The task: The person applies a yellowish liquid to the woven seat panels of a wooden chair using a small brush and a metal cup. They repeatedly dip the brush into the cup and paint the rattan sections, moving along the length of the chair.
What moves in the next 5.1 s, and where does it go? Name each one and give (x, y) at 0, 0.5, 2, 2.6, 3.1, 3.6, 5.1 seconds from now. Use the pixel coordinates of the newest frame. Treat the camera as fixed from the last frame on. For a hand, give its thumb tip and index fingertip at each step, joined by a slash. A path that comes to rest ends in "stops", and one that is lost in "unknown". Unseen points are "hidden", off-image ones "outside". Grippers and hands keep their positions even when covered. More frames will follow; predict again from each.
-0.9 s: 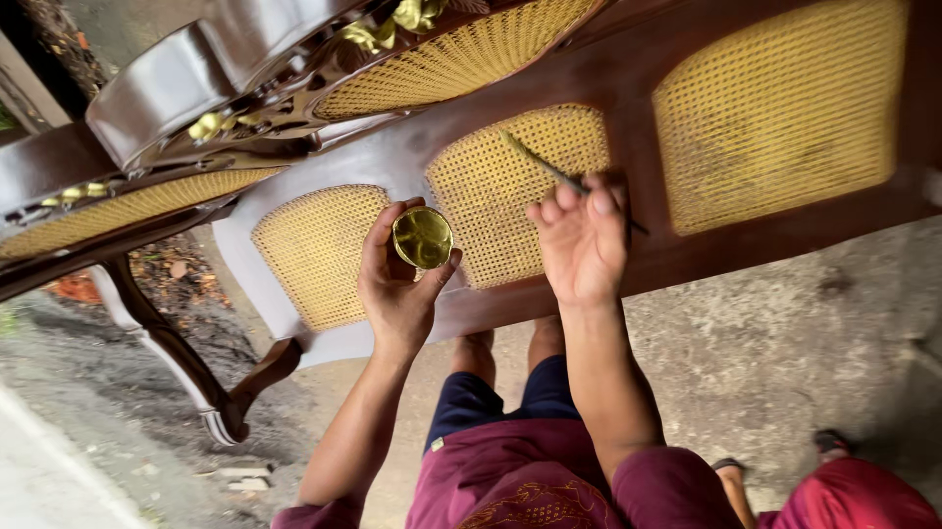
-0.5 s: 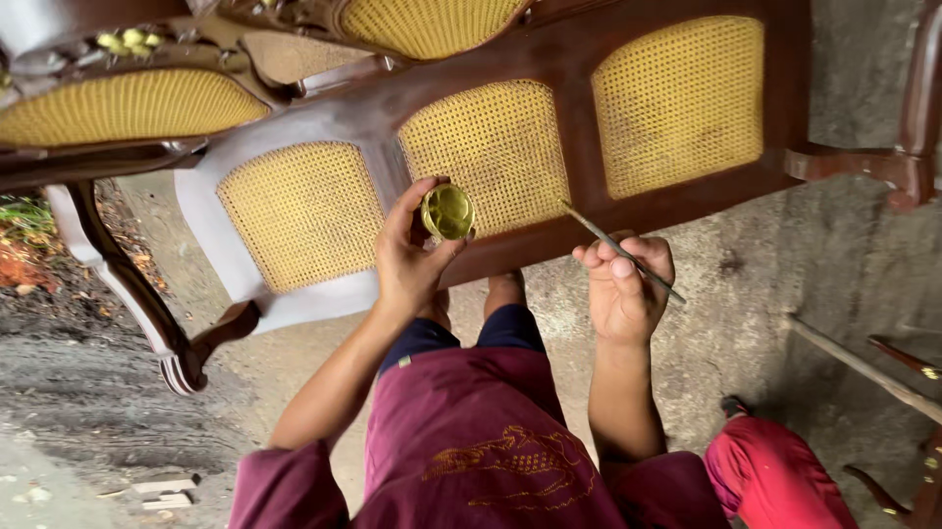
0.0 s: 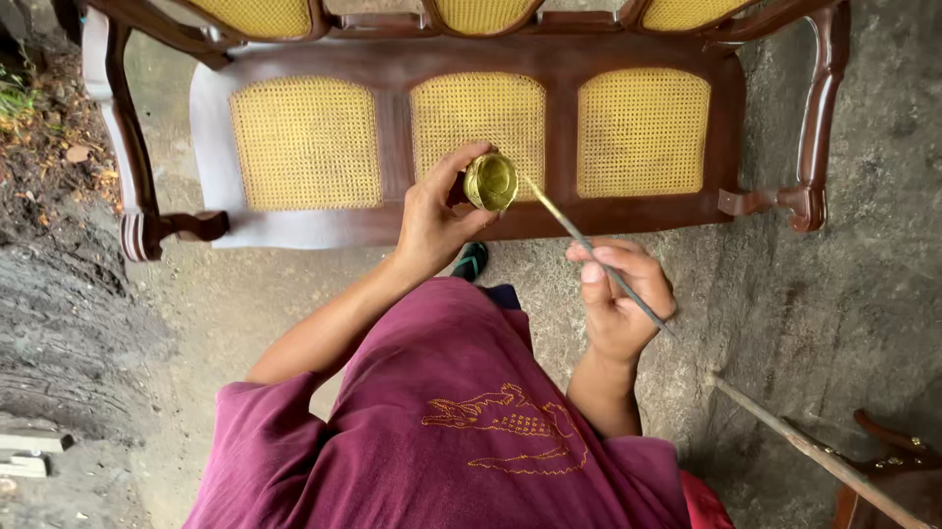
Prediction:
small metal cup of gold paint: (490, 181) (498, 205) (512, 219) (506, 200) (497, 175) (490, 158) (440, 99)
thin gray-handled paintbrush: (596, 256) (582, 299) (589, 293) (621, 240) (602, 227) (578, 220) outside
left hand: (494, 214)/(483, 144) (503, 234)/(491, 168) (503, 242)/(513, 187) (507, 223)/(502, 164) (492, 201)/(493, 135) (483, 188)/(492, 114) (458, 136)/(439, 64)
right hand: (592, 268)/(605, 257) (565, 291)/(582, 286) (565, 264)/(582, 269) (609, 228)/(616, 232) (586, 208)/(593, 216) (557, 196)/(575, 202) outside

